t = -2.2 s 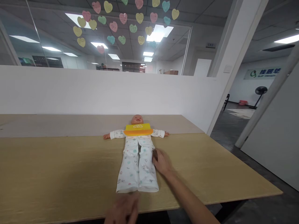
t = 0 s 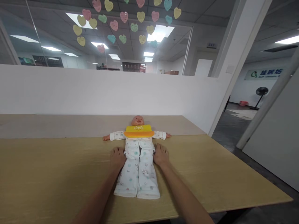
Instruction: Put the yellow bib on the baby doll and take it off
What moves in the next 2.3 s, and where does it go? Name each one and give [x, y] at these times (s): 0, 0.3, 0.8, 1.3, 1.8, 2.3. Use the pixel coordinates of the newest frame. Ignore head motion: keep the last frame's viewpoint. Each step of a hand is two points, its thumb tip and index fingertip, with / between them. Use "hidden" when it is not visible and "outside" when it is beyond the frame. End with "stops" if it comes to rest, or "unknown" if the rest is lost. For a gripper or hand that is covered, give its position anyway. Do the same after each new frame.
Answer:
left hand: [122, 154]/[123, 151] [122, 154]/[123, 151] [120, 153]/[121, 151] [119, 156]/[119, 155] [116, 137]/[116, 136] unknown
right hand: [154, 152]/[157, 145] [153, 152]/[157, 145] [152, 151]/[157, 145] [154, 152]/[156, 149] [161, 141]/[160, 139] [151, 123]/[150, 124]

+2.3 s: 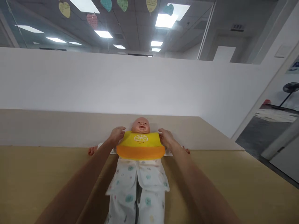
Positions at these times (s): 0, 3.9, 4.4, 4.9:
baby doll in white pajamas: [140, 168] outside outside outside
yellow bib with orange pocket: [141, 144] outside outside outside

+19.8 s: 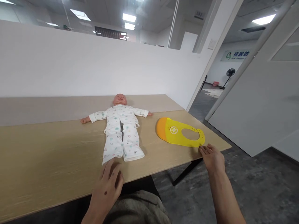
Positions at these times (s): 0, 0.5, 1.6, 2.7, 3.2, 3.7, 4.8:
yellow bib with orange pocket: [177, 132] [177, 132] [176, 124] [163, 166] [150, 221] [135, 168] [122, 113]
left hand: [119, 174]/[123, 167] [119, 176]/[125, 170] [125, 170]/[129, 158] [126, 176]/[128, 163] unknown
right hand: [208, 148]/[209, 147] [190, 141]/[191, 138] [186, 117]/[183, 114] [179, 123]/[168, 121] [186, 153]/[171, 152] [154, 124]/[145, 119] [129, 94]/[132, 99]

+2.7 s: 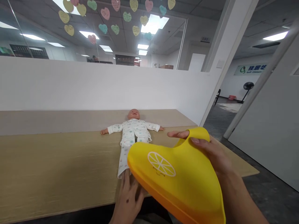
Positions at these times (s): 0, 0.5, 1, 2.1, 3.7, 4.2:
yellow bib with orange pocket: [177, 174] [170, 202] [151, 177] [136, 126] [138, 132] [138, 131]
right hand: [189, 138]/[180, 136] [195, 162]/[183, 160] [169, 138]/[162, 133] [142, 109]/[144, 113] [136, 116]/[135, 117] [136, 115]/[135, 116]

